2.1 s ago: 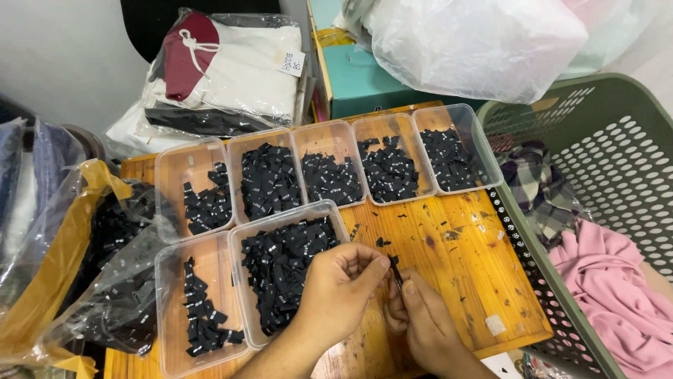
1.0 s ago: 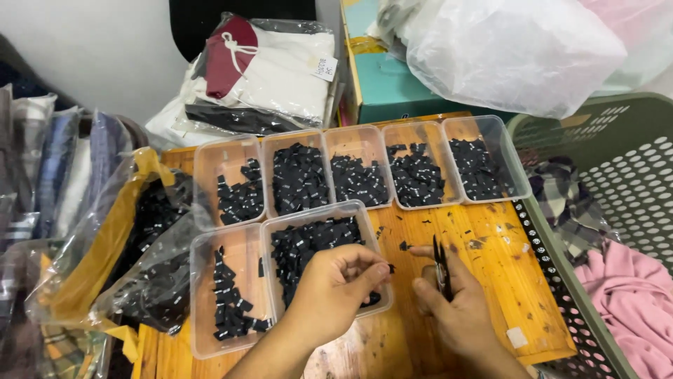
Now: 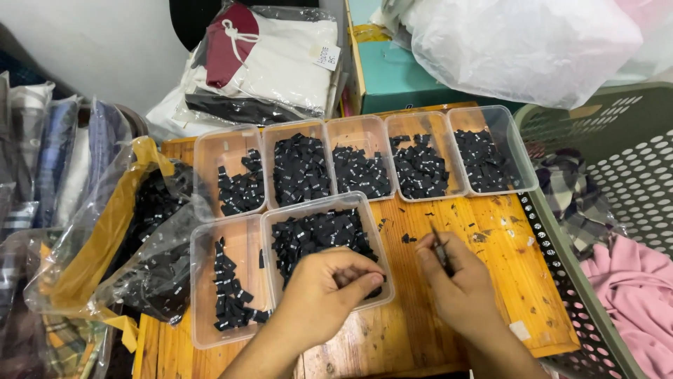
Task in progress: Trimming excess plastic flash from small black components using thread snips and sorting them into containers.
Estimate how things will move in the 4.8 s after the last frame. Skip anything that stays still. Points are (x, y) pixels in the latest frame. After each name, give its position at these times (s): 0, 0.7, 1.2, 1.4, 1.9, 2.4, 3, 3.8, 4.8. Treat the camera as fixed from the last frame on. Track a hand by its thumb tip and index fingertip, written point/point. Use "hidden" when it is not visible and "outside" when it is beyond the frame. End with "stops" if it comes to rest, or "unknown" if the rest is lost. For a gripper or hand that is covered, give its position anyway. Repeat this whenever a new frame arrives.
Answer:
black thread snips: (442, 253) (429, 236) (426, 235) (424, 267) (419, 252) (512, 185) (379, 236) (385, 245) (371, 240)
small black label: (375, 290) (308, 251) hidden hidden hidden hidden hidden hidden hidden
left hand: (382, 278)/(386, 278) (301, 254)/(312, 243) (279, 248)/(288, 232) (308, 266)/(311, 245) (311, 266)/(310, 239) (250, 244)/(248, 236) (289, 267)/(307, 254) (311, 275)/(319, 261) (295, 267)/(296, 259)
right hand: (420, 255)/(416, 258) (409, 242)/(408, 216) (406, 241)/(406, 218) (392, 268)/(392, 251) (390, 255)/(392, 248) (499, 180)/(492, 174) (379, 243)/(369, 237) (353, 263)/(356, 269) (350, 261)/(338, 240)

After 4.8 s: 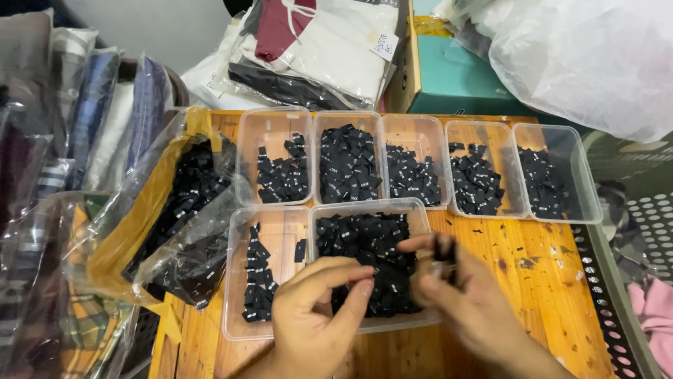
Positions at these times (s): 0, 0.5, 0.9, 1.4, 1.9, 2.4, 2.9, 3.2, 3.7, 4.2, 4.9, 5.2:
black thread snips: (445, 259) (447, 235) (448, 273) (445, 280) (444, 275) (470, 279) (464, 297) (467, 303) (467, 301) (464, 301) (470, 299) (471, 299)
small black label: hidden hidden hidden (397, 296) (387, 274) (449, 262) (452, 280) (456, 283) stops
left hand: (368, 279)/(371, 271) (358, 271)/(352, 266) (379, 298)/(388, 293) (402, 308)/(391, 273) (385, 281)/(387, 274) (445, 270)/(446, 262) (450, 285)/(452, 281) (452, 287)/(455, 287) (459, 290)/(461, 292) (455, 286)/(458, 293) (461, 287)/(461, 295) (460, 290)/(463, 294)
right hand: (421, 279)/(402, 251) (422, 245)/(443, 253) (416, 286)/(411, 275) (409, 291)/(405, 289) (458, 281)/(419, 278) (483, 297)/(460, 284) (475, 310)/(452, 292) (478, 316)/(454, 297) (479, 315)/(451, 296) (474, 314)/(445, 296) (478, 310)/(452, 294) (479, 311)/(455, 296)

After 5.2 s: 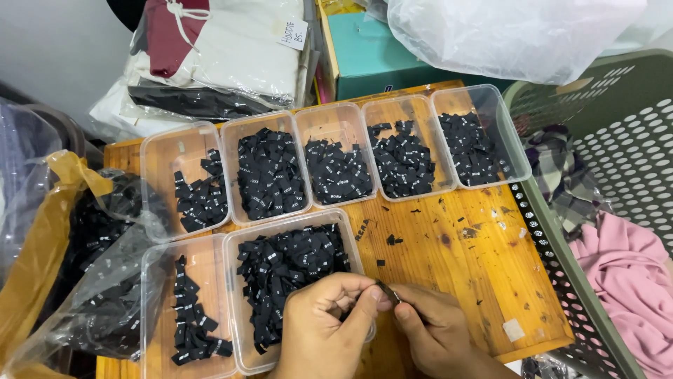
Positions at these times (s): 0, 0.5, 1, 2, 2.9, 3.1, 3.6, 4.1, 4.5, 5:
black thread snips: (392, 296) (404, 277) (407, 267) (409, 276) (410, 313) (409, 325) (407, 313) (398, 301) (384, 307) (380, 313)
small black label: (379, 283) (369, 278) (240, 292) hidden hidden (361, 327) (379, 326) (367, 317) (360, 301) (361, 302)
left hand: (377, 290)/(382, 293) (367, 285)/(374, 274) (250, 293)/(253, 274) (259, 330)/(277, 321) (357, 317)/(354, 325) (366, 330)/(358, 336) (377, 329)/(380, 320) (366, 320)/(364, 320) (363, 304)/(353, 308) (359, 306)/(349, 301)
right hand: (398, 308)/(379, 295) (411, 294)/(388, 273) (414, 275)/(397, 258) (414, 293)/(397, 264) (383, 324)/(384, 307) (380, 338)/(378, 319) (382, 324)/(386, 325) (416, 318)/(382, 310) (399, 323)/(370, 314) (389, 329)/(362, 315)

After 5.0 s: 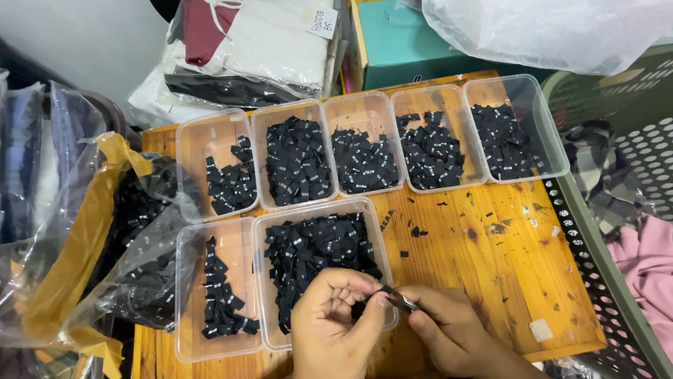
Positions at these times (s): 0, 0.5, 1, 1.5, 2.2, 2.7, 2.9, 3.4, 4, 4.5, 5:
black thread snips: (404, 302) (401, 299) (401, 298) (401, 300) (403, 300) (409, 294) (422, 273) (422, 265) (423, 260) (426, 262) (427, 268)
small black label: (386, 290) (386, 290) (386, 289) (386, 291) (387, 290) (384, 287) (385, 286) (369, 286) (201, 202) hidden hidden
left hand: (383, 293)/(374, 288) (386, 294)/(376, 289) (384, 293)/(376, 287) (383, 293)/(375, 289) (384, 292)/(375, 291) (384, 290)/(372, 290) (382, 291)/(380, 284) (363, 295)/(361, 283) (206, 200)/(212, 195) (257, 231)/(274, 218) (303, 255)/(315, 258)
right hand: (414, 318)/(386, 303) (411, 316)/(384, 300) (410, 314)/(385, 296) (410, 315)/(385, 297) (407, 313)/(388, 301) (419, 307)/(396, 297) (433, 291)/(406, 280) (433, 280)/(408, 271) (430, 270)/(406, 263) (433, 278)/(409, 268) (434, 282)/(411, 270)

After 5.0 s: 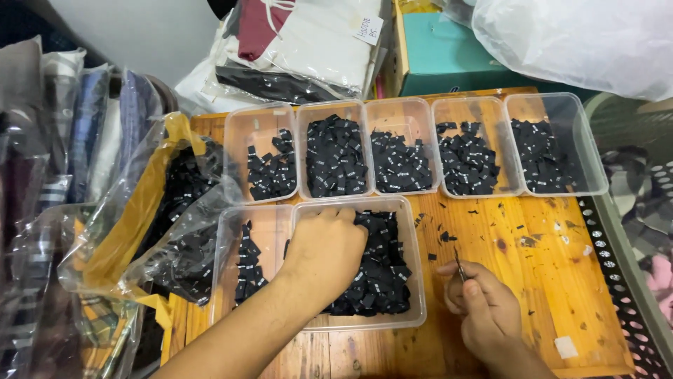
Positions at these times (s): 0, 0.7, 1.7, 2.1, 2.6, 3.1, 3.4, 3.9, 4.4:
black thread snips: (461, 270) (463, 271) (438, 297) stops
small black label: hidden hidden (394, 283) (411, 292) (406, 288) (414, 288) (417, 289) (420, 290) (423, 291)
left hand: (337, 246)/(348, 250) (354, 251)/(357, 259) (393, 290)/(393, 266) (406, 292)/(413, 290) (405, 290)/(402, 288) (412, 291)/(398, 268) (414, 294)/(400, 272) (418, 295)/(405, 275) (420, 294)/(404, 278)
right hand: (468, 283)/(443, 271) (470, 285)/(445, 270) (451, 313)/(418, 294) (448, 316)/(420, 294) (449, 315)/(419, 296) (443, 317)/(417, 299) (444, 317)/(418, 300) (446, 316)/(422, 305) (446, 316)/(422, 305)

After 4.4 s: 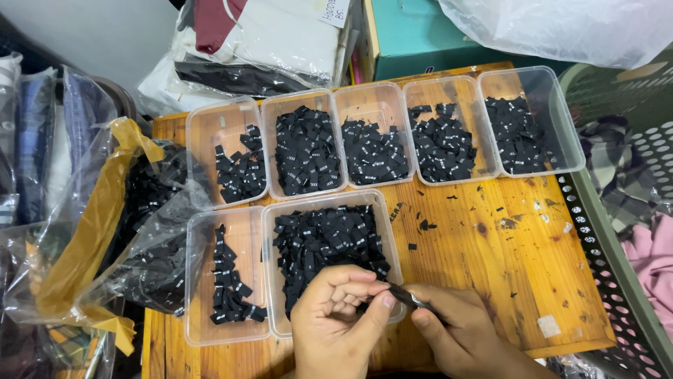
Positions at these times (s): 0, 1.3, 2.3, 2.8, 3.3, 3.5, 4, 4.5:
black thread snips: (409, 299) (414, 294) (463, 269) (467, 264) (447, 273) (445, 285) (442, 299) (425, 290)
small black label: (393, 290) (397, 286) (425, 287) (431, 283) (404, 301) (399, 298) (392, 286) (395, 281)
left hand: (390, 293)/(374, 278) (396, 289)/(380, 277) (428, 320)/(415, 291) (434, 318)/(436, 287) (412, 306)/(407, 306) (405, 306)/(393, 292) (398, 290)/(397, 273) (394, 284)/(398, 280)
right hand: (417, 315)/(395, 302) (422, 309)/(396, 292) (442, 286)/(435, 292) (444, 277)/(440, 290) (454, 292)/(418, 284) (447, 303)/(416, 294) (457, 313)/(410, 300) (441, 302)/(404, 292)

